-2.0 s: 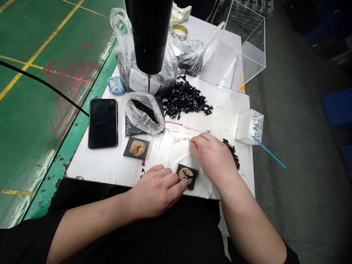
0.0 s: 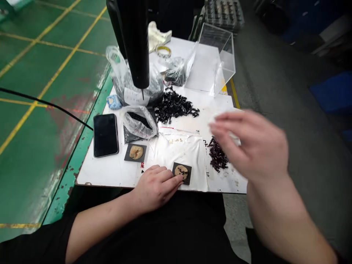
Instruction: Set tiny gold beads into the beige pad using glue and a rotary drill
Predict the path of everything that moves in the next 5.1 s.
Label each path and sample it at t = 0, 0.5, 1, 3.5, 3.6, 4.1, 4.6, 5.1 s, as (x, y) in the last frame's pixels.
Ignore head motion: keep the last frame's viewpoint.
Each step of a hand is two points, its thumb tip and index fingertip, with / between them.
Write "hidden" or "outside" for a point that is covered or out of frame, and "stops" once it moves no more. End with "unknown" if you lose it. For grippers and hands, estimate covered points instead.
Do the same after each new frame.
black electric rotary drill: (135, 41) outside (262, 165) hidden (245, 185) (237, 62) stops
left hand: (180, 183)/(183, 178) (174, 177)/(173, 176) (178, 182)/(176, 181) (179, 183)/(184, 177) (179, 183)/(184, 177) (178, 184)/(185, 176) (176, 184)/(184, 172) (162, 169)/(168, 162)

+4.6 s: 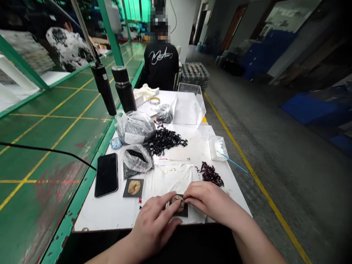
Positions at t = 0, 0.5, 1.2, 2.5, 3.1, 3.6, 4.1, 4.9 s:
thin blue glue applicator: (235, 164) (235, 164) (235, 164) (235, 164) (235, 164) (237, 165) (239, 158) (255, 160)
small black plastic piece: (182, 201) hidden hidden (192, 118) stops
left hand: (174, 216)/(179, 202) (159, 201)/(164, 193) (140, 156)/(137, 159) (155, 176)/(152, 178) (175, 213)/(177, 212) (175, 211)/(178, 211) (175, 216)/(180, 214) (175, 213)/(177, 214)
right hand: (185, 201)/(183, 203) (202, 132)/(200, 128) (206, 172)/(203, 172) (182, 203)/(179, 201) (195, 204)/(190, 197) (237, 170)/(245, 162) (245, 161)/(247, 158) (268, 161)/(273, 161)

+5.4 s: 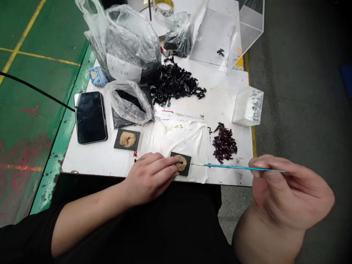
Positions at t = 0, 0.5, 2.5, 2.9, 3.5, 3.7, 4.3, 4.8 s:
thin blue glue applicator: (242, 168) (219, 166) (277, 124) (277, 127) (277, 131) stops
right hand: (265, 170)/(278, 167) (238, 166)/(251, 162) (297, 132)/(300, 126) unknown

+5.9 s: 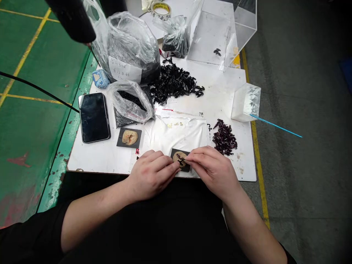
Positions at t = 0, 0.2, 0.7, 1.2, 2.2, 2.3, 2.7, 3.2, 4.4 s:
right hand: (190, 160)/(184, 160) (191, 161)/(184, 160) (194, 147)/(189, 144) (185, 125)/(183, 126) (192, 145)/(189, 146) (193, 155)/(188, 154) (191, 163)/(185, 161) (190, 164)/(184, 161) unknown

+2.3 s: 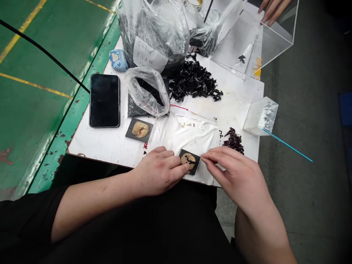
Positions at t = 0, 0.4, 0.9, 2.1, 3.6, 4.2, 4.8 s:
black electric rotary drill: (210, 7) (210, 7) (210, 7) hidden outside (347, 186) (336, 198)
left hand: (186, 172)/(188, 167) (186, 172)/(189, 166) (186, 172)/(188, 166) (186, 169)/(189, 165) (182, 163)/(186, 162) (190, 179)/(191, 167) (188, 174)/(191, 166)
right hand: (205, 159)/(200, 158) (200, 167)/(195, 164) (199, 168)/(194, 164) unknown

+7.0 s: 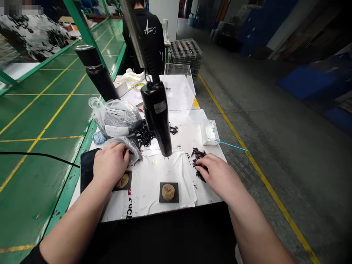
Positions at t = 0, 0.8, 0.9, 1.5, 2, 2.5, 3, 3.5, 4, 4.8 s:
small dark red plastic piece: hidden hidden hidden hidden (188, 165) (178, 178) (170, 189) stops
left hand: (128, 150)/(126, 153) (158, 191)/(158, 193) (161, 196)/(162, 196) (162, 200)/(162, 199) (164, 201)/(163, 200) (166, 202)/(163, 199) (162, 200)/(164, 199) (164, 202)/(166, 199) stops
right hand: (199, 165)/(195, 164) (197, 164)/(197, 166) (197, 165)/(198, 166) (197, 166)/(198, 165) (190, 169)/(186, 166) (177, 181)/(177, 179) (171, 188)/(170, 189) (174, 194)/(169, 192) (265, 151)/(270, 144) (235, 146)/(239, 142)

